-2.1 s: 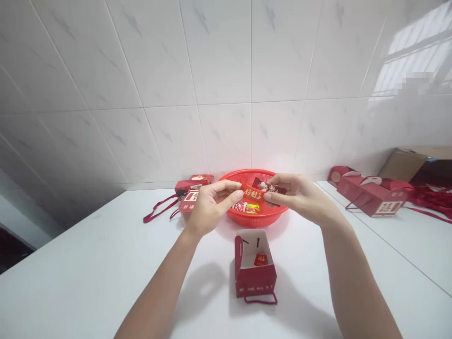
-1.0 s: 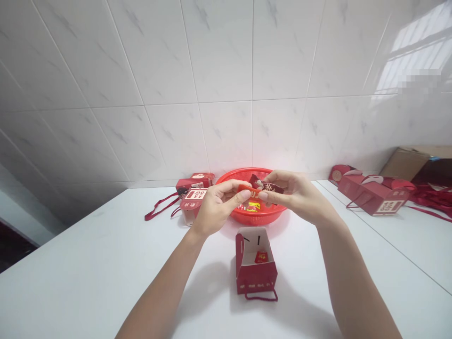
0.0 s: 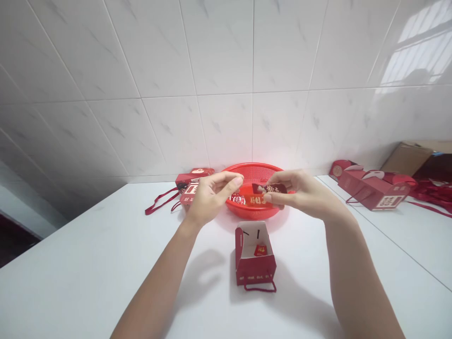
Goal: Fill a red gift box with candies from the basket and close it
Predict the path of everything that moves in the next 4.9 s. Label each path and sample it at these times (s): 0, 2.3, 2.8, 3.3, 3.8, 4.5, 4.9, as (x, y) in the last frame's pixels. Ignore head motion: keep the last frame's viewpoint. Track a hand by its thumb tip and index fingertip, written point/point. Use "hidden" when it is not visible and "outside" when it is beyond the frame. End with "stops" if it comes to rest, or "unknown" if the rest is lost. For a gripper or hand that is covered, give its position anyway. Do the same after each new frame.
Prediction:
red gift box with round gold emblem: (255, 258) (251, 250) (255, 248) (260, 253) (258, 253) (261, 251) (271, 249)
left hand: (246, 179)/(248, 183) (238, 244)/(242, 237) (247, 244)/(252, 241) (255, 254)/(254, 260) (251, 244)/(245, 236) (261, 248)/(256, 239) (273, 245)/(265, 237)
right hand: (262, 197)/(270, 201) (268, 226)/(252, 224) (272, 230)/(259, 232) (270, 223)/(265, 220) (271, 235)/(264, 231) (273, 247)/(270, 220) (285, 232)/(280, 214)

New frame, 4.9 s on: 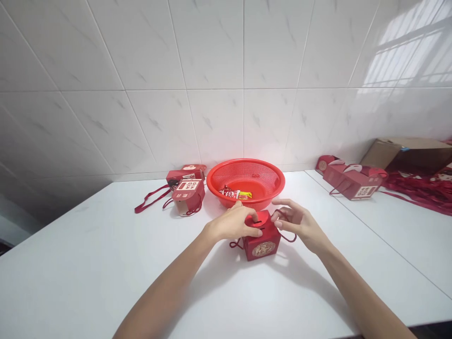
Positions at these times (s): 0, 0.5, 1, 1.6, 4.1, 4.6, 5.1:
red gift box with round gold emblem: (261, 237) (262, 237) (260, 233) (267, 234) (371, 201) stops
red gift box with cream double-happiness label: (189, 196) (189, 196) (189, 196) (189, 196) (189, 196) (189, 196) (185, 207)
left hand: (263, 234)/(256, 228) (247, 223)/(258, 210) (262, 197)/(267, 179) (263, 213)/(271, 176) (219, 187)/(225, 181) (173, 210)/(181, 187) (179, 187)/(181, 192)
right hand: (274, 221)/(270, 206) (266, 225)/(262, 226) (260, 209)/(255, 192) (262, 209)/(260, 197) (288, 228)/(279, 220) unknown

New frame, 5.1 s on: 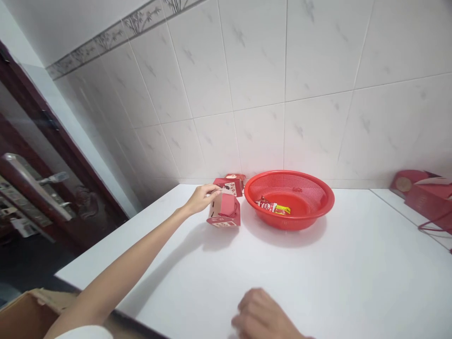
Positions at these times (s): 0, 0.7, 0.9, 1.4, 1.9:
red gift box with cream double-happiness label: (225, 210) (250, 270) (254, 270) (259, 262) (252, 241)
left hand: (221, 192)/(223, 196) (253, 238)/(255, 249) (250, 243)/(258, 238) (241, 236)/(252, 225) (236, 227)/(250, 215)
right hand: (246, 318)/(234, 314) (252, 305)/(242, 275) (267, 289)/(261, 279) (288, 255)/(280, 260) (280, 262)/(271, 259)

